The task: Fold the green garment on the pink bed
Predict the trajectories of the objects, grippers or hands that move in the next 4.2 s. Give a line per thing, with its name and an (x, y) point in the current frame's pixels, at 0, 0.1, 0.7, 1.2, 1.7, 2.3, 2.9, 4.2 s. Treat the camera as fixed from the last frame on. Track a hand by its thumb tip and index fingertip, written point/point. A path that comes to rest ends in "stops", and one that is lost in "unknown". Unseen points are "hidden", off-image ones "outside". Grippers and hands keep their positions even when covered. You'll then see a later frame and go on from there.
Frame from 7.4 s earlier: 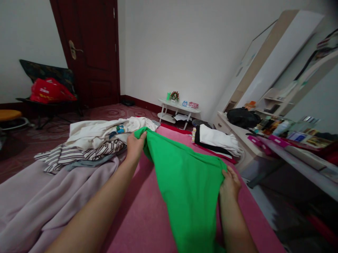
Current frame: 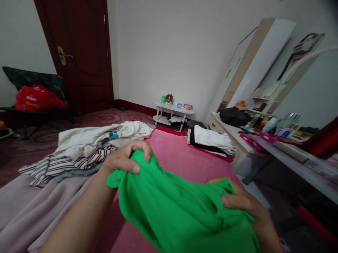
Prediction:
green T-shirt: (182, 211) (190, 175) (183, 151) (183, 153) (170, 150) (171, 149) (184, 160) (193, 164)
left hand: (147, 162)/(156, 151) (146, 137)/(146, 124) (168, 164)/(167, 161) (173, 155)/(172, 153) (146, 146)/(148, 143) (155, 161)/(159, 149) (156, 163)/(162, 159) (161, 150)/(162, 155)
right hand: (220, 188)/(208, 178) (218, 166)/(217, 157) (189, 176)/(187, 169) (172, 173)/(169, 173) (189, 180)/(182, 165) (198, 167)/(198, 164) (219, 164)/(223, 161) (222, 156)/(222, 157)

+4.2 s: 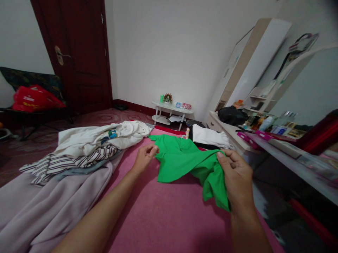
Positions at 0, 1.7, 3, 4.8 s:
green T-shirt: (190, 162) (177, 199) (179, 187) (170, 191)
left hand: (160, 148)/(160, 153) (163, 218)/(174, 220) (175, 170)/(174, 162) (170, 157)/(170, 157)
right hand: (218, 153)/(217, 154) outside/(193, 252) unknown

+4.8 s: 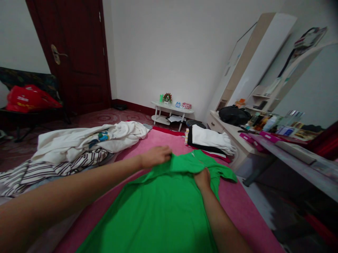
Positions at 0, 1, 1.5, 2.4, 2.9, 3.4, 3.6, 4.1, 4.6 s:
green T-shirt: (166, 200) (176, 194) (179, 191) (168, 219) hidden hidden hidden (169, 208) (178, 191)
left hand: (167, 162)/(166, 162) (167, 161)/(166, 154) (168, 159)/(164, 152) (157, 185)/(159, 169) unknown
right hand: (193, 166)/(193, 162) (201, 159)/(206, 156) (205, 152)/(208, 149) (222, 245)/(214, 219) unknown

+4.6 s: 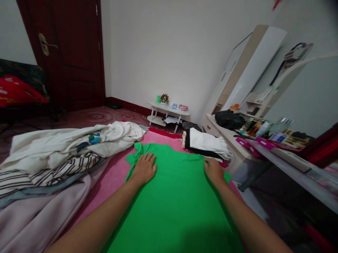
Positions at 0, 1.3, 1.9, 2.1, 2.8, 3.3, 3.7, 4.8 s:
green T-shirt: (174, 197) (166, 186) (169, 189) (169, 189) (178, 196) (168, 198) (161, 218) (176, 203)
left hand: (156, 165)/(156, 157) (161, 164)/(158, 168) (156, 162)/(151, 152) (156, 162)/(151, 152) (156, 163)/(152, 154) (154, 162)/(152, 155) (136, 162)/(130, 150) outside
right hand: (206, 164)/(204, 161) (164, 145)/(166, 143) (166, 171)/(164, 159) (195, 164)/(199, 159) (223, 179)/(223, 175) (176, 178)/(177, 167) unknown

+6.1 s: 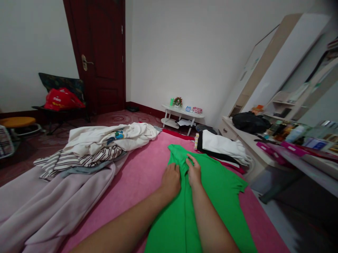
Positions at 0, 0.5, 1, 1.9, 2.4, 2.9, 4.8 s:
green T-shirt: (193, 200) (193, 189) (197, 230) (197, 230) (197, 230) (199, 212) (185, 207)
left hand: (177, 175)/(180, 168) (181, 177)/(181, 165) (182, 178)/(183, 167) (185, 183)/(183, 170) (188, 189)/(187, 175) (188, 188)/(187, 174) (185, 161)/(189, 154)
right hand: (187, 159)/(188, 154) (190, 154)/(189, 150) (188, 156)/(187, 151) outside (244, 212)/(243, 206) (224, 165)/(219, 163) (212, 240)/(207, 237)

